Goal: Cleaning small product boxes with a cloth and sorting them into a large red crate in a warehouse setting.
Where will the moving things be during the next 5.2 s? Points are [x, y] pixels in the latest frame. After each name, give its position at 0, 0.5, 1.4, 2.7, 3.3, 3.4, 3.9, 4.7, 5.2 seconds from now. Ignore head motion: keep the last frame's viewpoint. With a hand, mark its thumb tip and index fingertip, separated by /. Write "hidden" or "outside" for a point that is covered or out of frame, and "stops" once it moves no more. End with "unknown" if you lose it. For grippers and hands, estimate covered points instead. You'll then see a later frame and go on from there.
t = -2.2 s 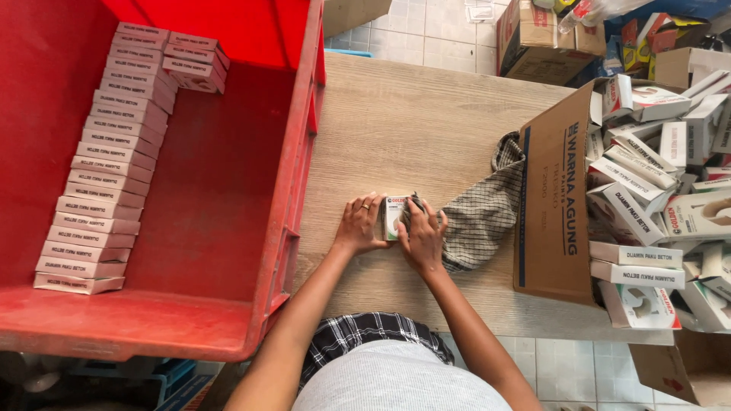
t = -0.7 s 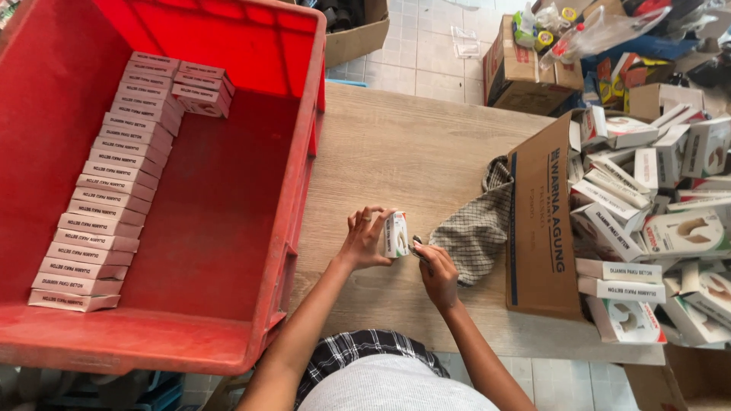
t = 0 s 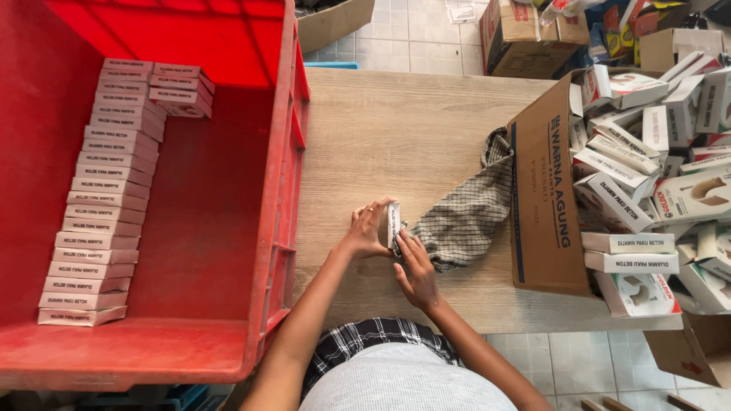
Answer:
left hand: [392, 257]/[394, 201] [393, 253]/[394, 201] [392, 255]/[397, 202] [387, 268]/[394, 209] [382, 265]/[376, 209] [381, 265]/[376, 209] [383, 265]/[375, 207] [380, 265]/[378, 216] [395, 266]/[380, 217]
right hand: [395, 263]/[396, 237] [391, 262]/[388, 237] [396, 258]/[393, 234] [396, 261]/[395, 250] [390, 274]/[388, 249] [380, 262]/[380, 235] [380, 257]/[380, 232] [376, 269]/[376, 240] [397, 261]/[391, 257]

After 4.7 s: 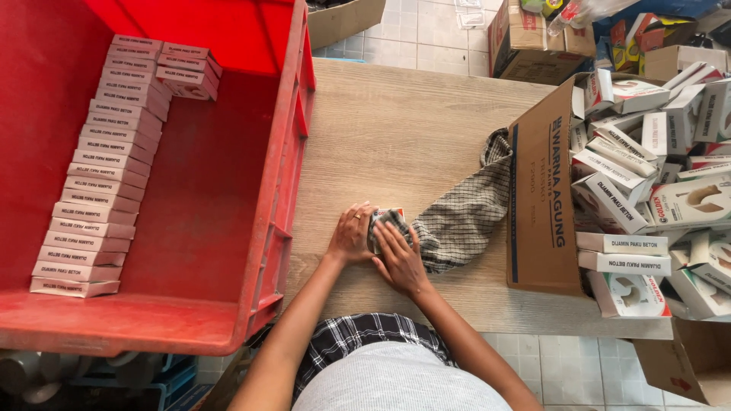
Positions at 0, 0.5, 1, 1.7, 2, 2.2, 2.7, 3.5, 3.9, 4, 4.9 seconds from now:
small white product box: [388, 228] [388, 227] [384, 245] [390, 236] [393, 242] [399, 236] [400, 242] [398, 244] [396, 244] [396, 245] [402, 243]
left hand: [376, 256]/[376, 207] [390, 257]/[378, 207] [370, 267]/[388, 197] [387, 265]/[397, 200] [392, 262]/[399, 201] [398, 272]/[398, 201] [396, 267]/[414, 219] [393, 266]/[407, 222] [390, 266]/[403, 224] [392, 268]/[406, 225] [396, 268]/[412, 227]
right hand: [372, 258]/[373, 229] [393, 252]/[387, 247] [391, 244]/[384, 244] [380, 263]/[376, 255] [391, 259]/[391, 230] [406, 244]/[404, 213] [415, 212]/[404, 216] [425, 204]/[409, 215] [424, 204]/[404, 214] [425, 204]/[403, 213] [425, 201]/[407, 209]

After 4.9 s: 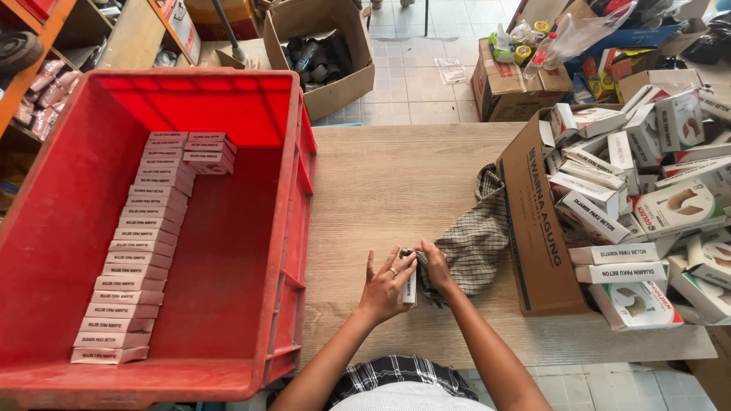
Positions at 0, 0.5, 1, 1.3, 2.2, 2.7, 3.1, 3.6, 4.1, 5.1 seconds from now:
checkered cloth: [471, 242] [481, 254] [482, 256] [473, 259] [466, 256] [461, 241] [461, 235] [447, 239] [440, 244] [446, 236]
small white product box: [409, 281] [416, 288] [394, 267] [400, 266] [393, 265] [388, 261] [403, 276] [389, 294] [389, 294] [389, 265]
left hand: [407, 306]/[416, 264] [409, 310]/[418, 268] [423, 274]/[384, 246] [394, 258]/[383, 241] [391, 262]/[374, 254] [386, 259]/[379, 249] [400, 282]/[395, 265] [389, 323]/[379, 272] [381, 320]/[369, 274] [391, 292]/[373, 247]
right hand: [426, 240]/[411, 249] [425, 280]/[422, 265] [432, 289]/[428, 274] [412, 282]/[421, 274] [404, 293]/[410, 275] [396, 273]/[395, 258] [428, 249]/[423, 251] [389, 316]/[379, 303] [384, 327]/[374, 309] [380, 287]/[381, 261]

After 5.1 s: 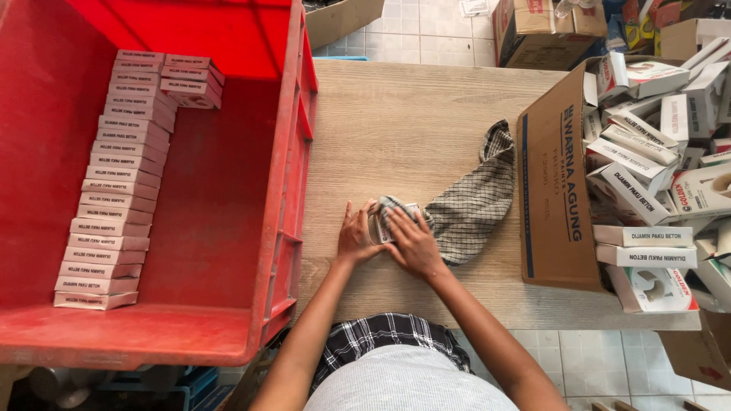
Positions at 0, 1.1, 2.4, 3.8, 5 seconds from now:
checkered cloth: [471, 205] [486, 210] stops
small white product box: [392, 223] [399, 227] [327, 142] [168, 98] hidden
left hand: [391, 250]/[375, 202] [386, 233]/[366, 202] [315, 221]/[263, 157] [56, 81]/[112, 90] [166, 80]/[171, 88]
right hand: [380, 245]/[383, 217] [420, 232]/[434, 211] [395, 174]/[386, 119] [197, 76]/[201, 86] [142, 61]/[138, 54]

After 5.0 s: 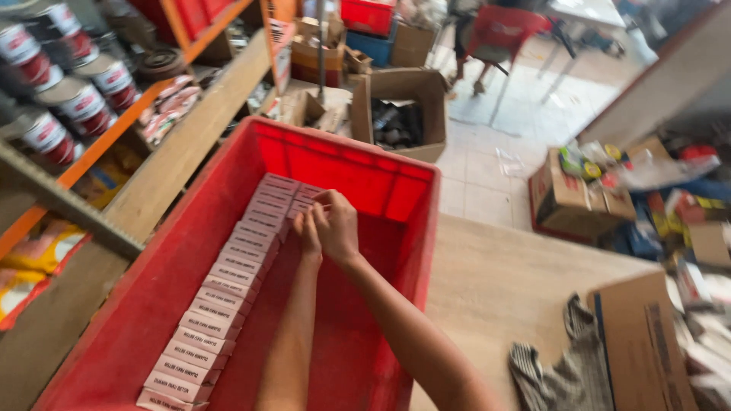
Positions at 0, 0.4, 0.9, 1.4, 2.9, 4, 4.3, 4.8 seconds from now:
checkered cloth: [565, 368] [565, 368] [565, 368] [565, 368] [565, 368] [565, 368] [565, 368] [590, 377]
small white product box: outside outside outside outside outside [462, 362] [469, 362] [470, 360]
left hand: [309, 207]/[303, 210] [442, 191]/[443, 197] outside outside outside [528, 378]/[515, 358] [498, 398]/[458, 346] [504, 398]/[466, 343]
right hand: [327, 205]/[324, 199] [478, 338]/[468, 334] outside outside outside [504, 386]/[497, 379] [539, 376]/[547, 358] [521, 372]/[523, 366]

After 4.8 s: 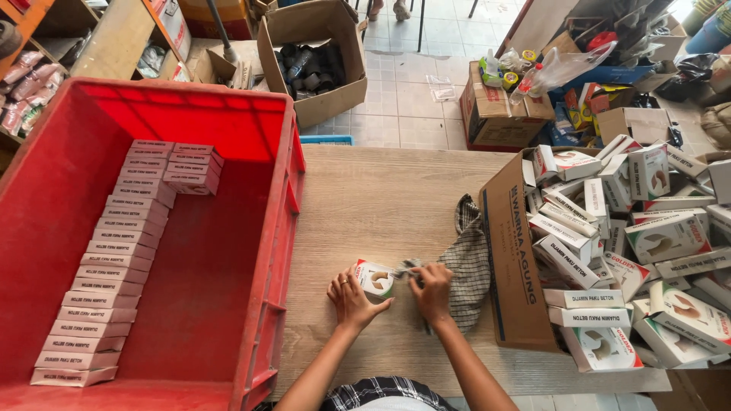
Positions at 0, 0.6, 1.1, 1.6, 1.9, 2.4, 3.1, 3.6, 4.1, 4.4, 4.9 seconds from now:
checkered cloth: [465, 268] [452, 278] [447, 282] [445, 282] [451, 281] [452, 283] [456, 278] [458, 277] [451, 280] stops
small white product box: [373, 280] [382, 283] [378, 287] [376, 293] [376, 296] [385, 292] [380, 298] [383, 294] [382, 292] [382, 280] [383, 275]
left hand: [392, 303]/[355, 265] [388, 317]/[377, 269] [378, 320]/[377, 272] [376, 319]/[366, 276] [381, 323]/[365, 277] [379, 320]/[369, 277] [378, 322]/[368, 278] [378, 322]/[368, 277] [379, 322]/[369, 277] [381, 308]/[366, 265] [377, 306]/[366, 259]
right hand: [411, 279]/[411, 274] [378, 308]/[374, 287] [366, 308]/[373, 284] [363, 304]/[373, 280] [379, 311]/[383, 282] [373, 309]/[372, 286] [383, 304]/[381, 282] [385, 299]/[388, 277] [379, 324]/[371, 301] [381, 306]/[381, 279] [374, 311]/[371, 282]

